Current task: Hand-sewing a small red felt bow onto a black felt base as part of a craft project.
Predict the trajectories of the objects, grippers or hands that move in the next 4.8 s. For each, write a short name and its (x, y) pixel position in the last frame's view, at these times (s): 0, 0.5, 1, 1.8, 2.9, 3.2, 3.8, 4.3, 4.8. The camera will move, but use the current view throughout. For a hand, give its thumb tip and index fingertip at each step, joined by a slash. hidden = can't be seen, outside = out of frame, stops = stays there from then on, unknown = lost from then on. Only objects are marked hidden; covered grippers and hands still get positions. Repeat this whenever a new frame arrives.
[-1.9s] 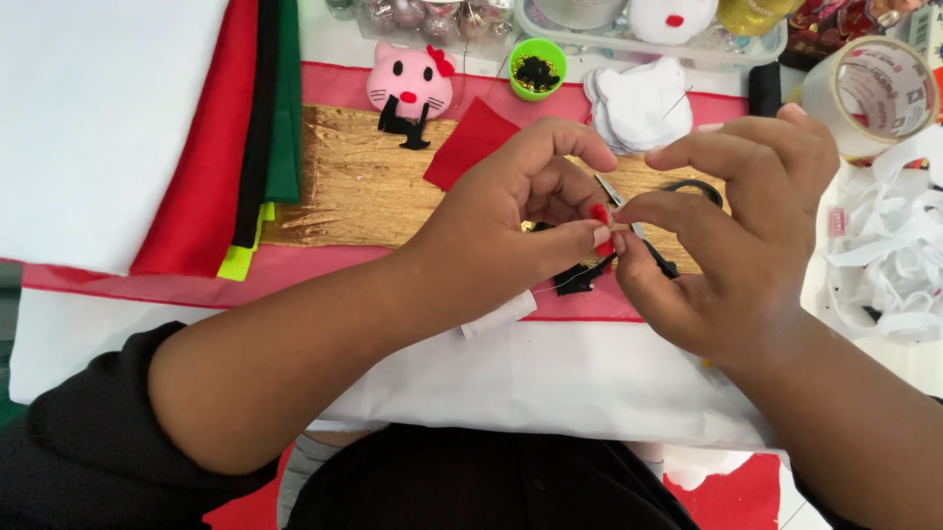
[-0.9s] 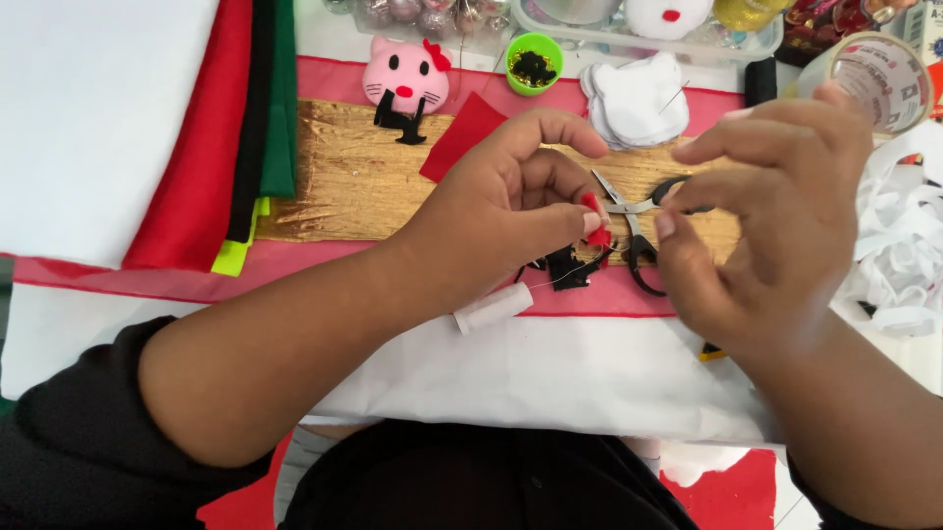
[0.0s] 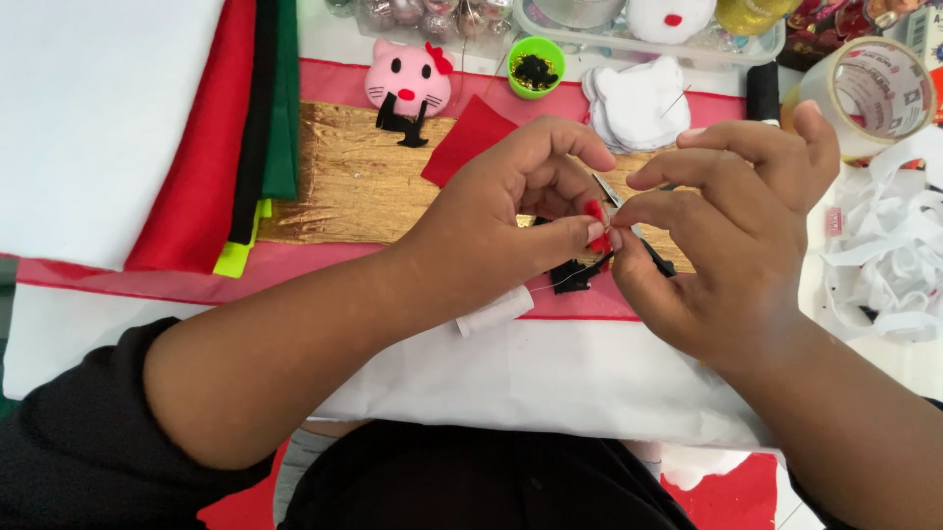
right hand: (626, 219)/(627, 226) (619, 205)/(627, 218) (642, 217)/(643, 228) (618, 211)/(628, 212) (639, 219)/(624, 219) (626, 205)/(623, 219) (660, 191)/(660, 204) (634, 217)/(625, 217) (637, 213)/(638, 237)

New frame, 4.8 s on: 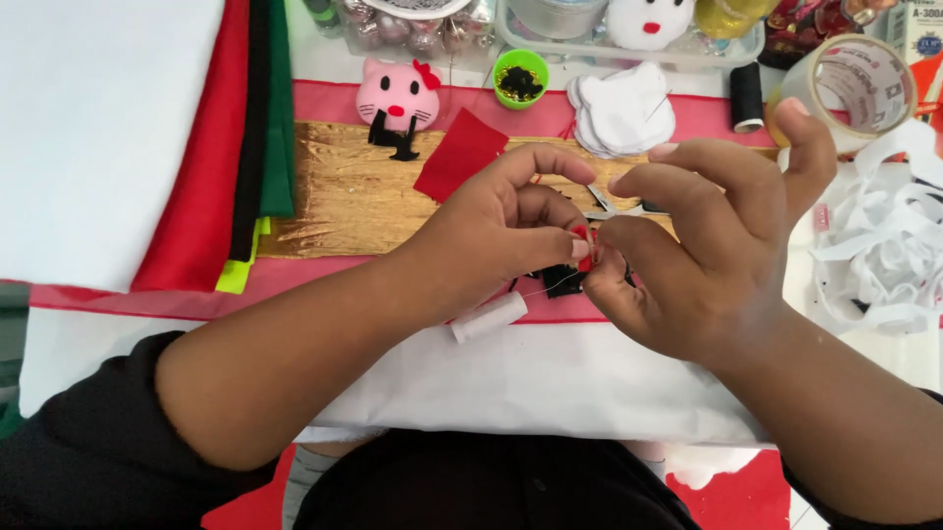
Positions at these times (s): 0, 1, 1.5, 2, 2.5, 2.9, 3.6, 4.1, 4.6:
white thread strand: (595, 246) (603, 231) (602, 227) (591, 235) (611, 226) (603, 230) (598, 236) (597, 244) (609, 240)
left hand: (581, 251)/(592, 183) (586, 235)/(587, 171) (579, 231)/(581, 167) (574, 236)/(586, 170) (575, 234)/(582, 166) (580, 233)/(584, 163) (581, 237)/(588, 171) (581, 247)/(591, 181) (581, 251)/(593, 186)
right hand: (617, 220)/(620, 242) (629, 212)/(618, 221) (627, 197)/(631, 210) (605, 216)/(604, 235) (640, 209)/(653, 209) (619, 214)/(620, 219) (614, 222)/(610, 228) (613, 219)/(617, 243) (634, 222)/(634, 232)

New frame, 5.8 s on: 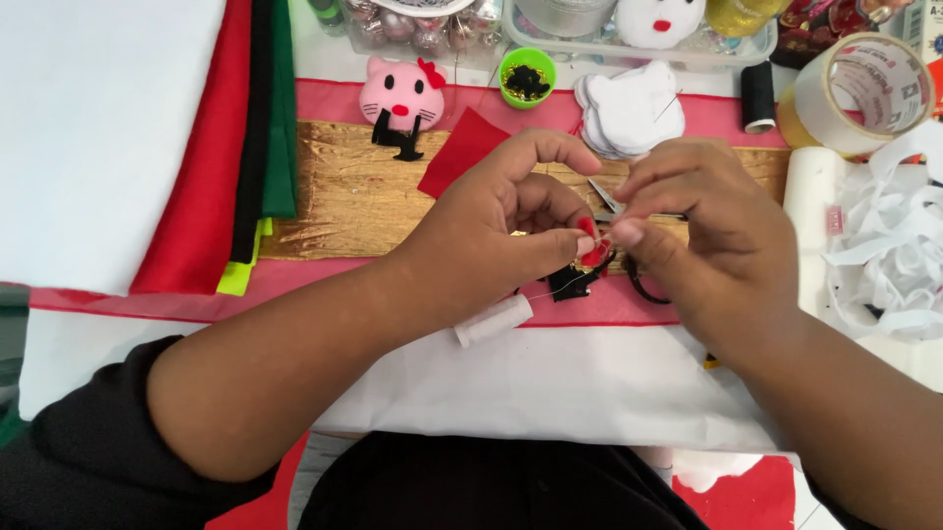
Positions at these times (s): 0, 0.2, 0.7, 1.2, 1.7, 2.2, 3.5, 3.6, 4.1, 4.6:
small red felt bow: (589, 241) (587, 237) (588, 237) (582, 235) (578, 239) (572, 230) (583, 227) (583, 227) (581, 229) (580, 235)
white thread strand: (604, 238) (627, 215) (603, 238) (607, 229) (604, 247) (637, 229) (606, 240) (601, 240) (621, 219) (627, 228)
left hand: (584, 242)/(596, 176) (579, 239)/(594, 174) (583, 236)/(597, 171) (577, 237)/(592, 166) (569, 242)/(596, 176) (559, 232)/(589, 171) (577, 228)/(593, 164) (580, 227)/(588, 164) (569, 230)/(589, 174) (576, 234)/(591, 185)
right hand: (616, 223)/(629, 221) (699, 172)/(687, 176) (613, 236)/(611, 173) (636, 224)/(615, 211) (629, 237)/(627, 250) (701, 212)/(695, 233) (618, 249)/(591, 185) (614, 245)/(607, 210) (660, 202)/(663, 216) (674, 194)/(674, 218)

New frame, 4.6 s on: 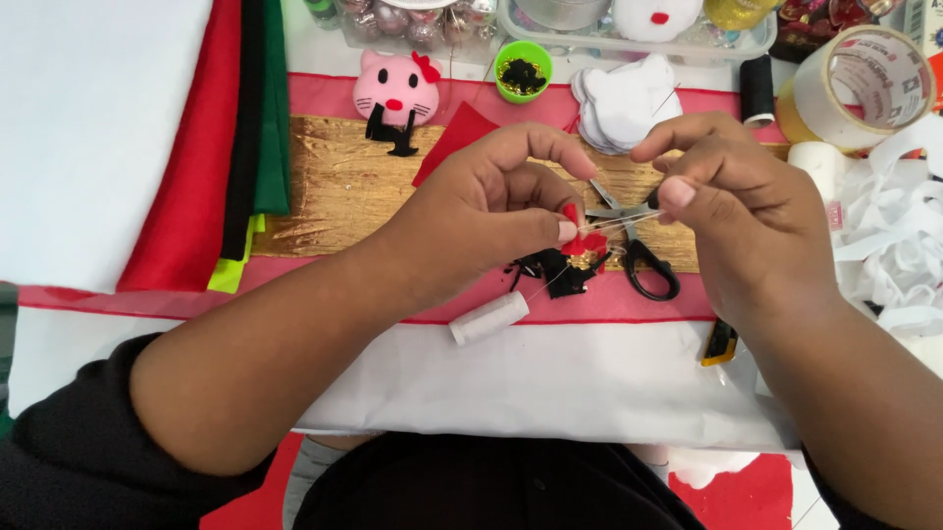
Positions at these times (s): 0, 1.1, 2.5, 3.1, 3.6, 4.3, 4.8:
small red felt bow: (572, 230) (542, 189) (540, 175) (533, 160) (563, 230) (570, 243) (576, 226)
white thread strand: (620, 222) (582, 211) (576, 234) (547, 248) (575, 244) (613, 238) (626, 219)
left hand: (568, 229)/(583, 179) (530, 189)/(556, 124) (529, 176)/(554, 133) (528, 158)/(546, 118) (564, 227)/(597, 185) (565, 243)/(612, 211) (573, 225)/(608, 184)
right hand: (668, 187)/(668, 213) (654, 183)/(584, 171) (604, 331)/(581, 314) (535, 385)/(518, 353) (699, 220)/(824, 125) (657, 226)/(652, 255) (687, 204)/(658, 230)

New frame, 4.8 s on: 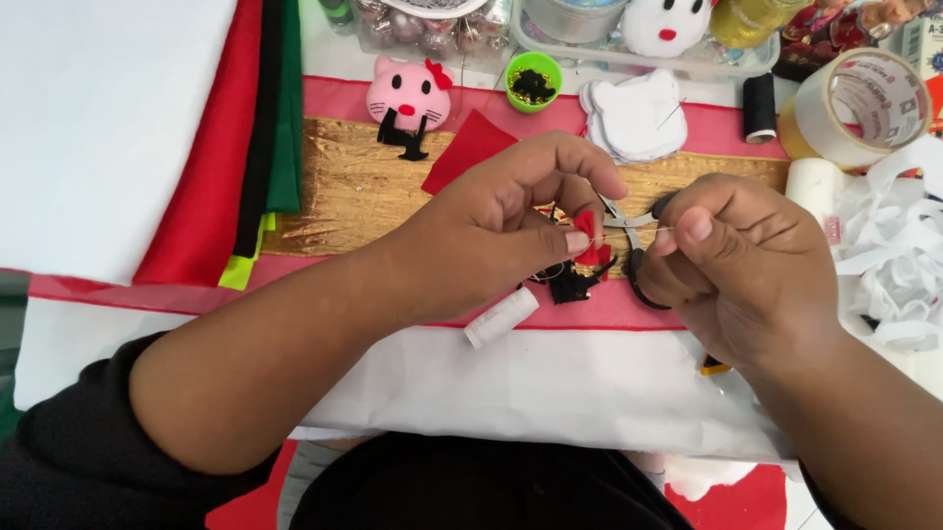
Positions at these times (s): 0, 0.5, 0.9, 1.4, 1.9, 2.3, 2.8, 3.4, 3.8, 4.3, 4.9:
small red felt bow: (585, 238) (616, 221) (619, 204) (611, 185) (580, 182) (565, 201) (550, 198) (554, 267) (534, 266) (537, 273) (548, 281)
white thread strand: (634, 233) (653, 223) (667, 200) (650, 196) (613, 213) (576, 236) (544, 249) (607, 231) (590, 240) (603, 238) (609, 249)
left hand: (582, 238)/(617, 199) (583, 210)/(602, 188) (584, 199)/(574, 218) (572, 167)/(555, 197) (552, 140)/(549, 152) (554, 158)/(547, 182) (548, 155)/(555, 122) (573, 216)/(633, 138) (561, 210)/(640, 144) (562, 223)/(622, 184) (559, 242)/(560, 265)
right hand: (693, 220)/(664, 244) (717, 202)/(687, 232) (721, 192)/(696, 221) (693, 189)/(672, 221) (654, 217)/(643, 230) (611, 277)/(586, 268) (592, 270)/(572, 264) (655, 206)/(642, 218) (630, 251)/(624, 261) (652, 219)/(639, 236) (642, 218)/(624, 229)

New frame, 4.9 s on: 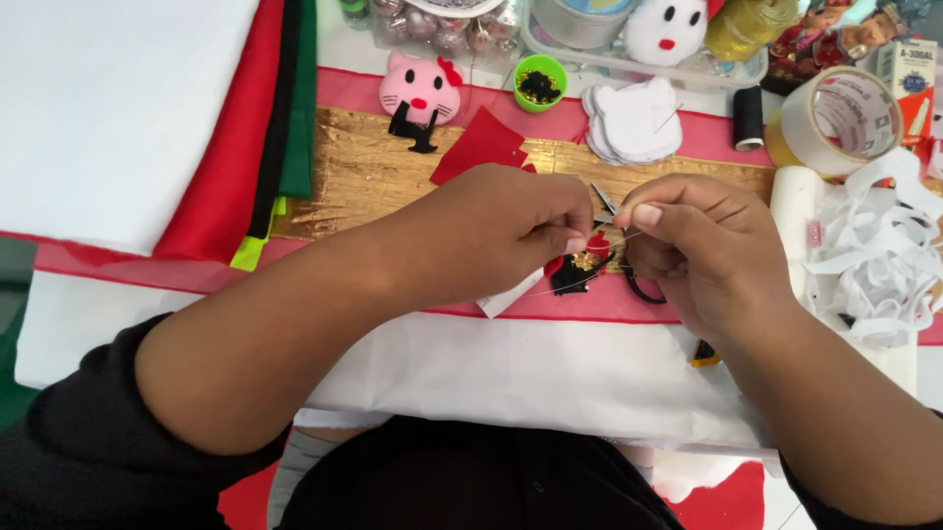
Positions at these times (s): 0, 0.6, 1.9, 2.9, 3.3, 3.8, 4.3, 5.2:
small red felt bow: (554, 265) (558, 244) (579, 262) (585, 257) (562, 277) (560, 269) (588, 255) hidden
white thread strand: (611, 237) (593, 215) (602, 229) (594, 235) (597, 243) (598, 229) (591, 228) (597, 233)
left hand: (566, 228)/(565, 251) (579, 211)/(565, 231) (583, 227)/(578, 241) (595, 221)/(594, 246) (572, 242)/(567, 257) (571, 231)/(565, 238) (588, 218)/(578, 236) (579, 237)/(577, 254)
right hand: (643, 209)/(625, 219) (632, 213)/(647, 175) (613, 235)/(628, 209) (604, 232)/(627, 200) (644, 254)/(641, 209) (620, 232)/(617, 223) (593, 235)/(605, 224) (610, 231)/(596, 237)

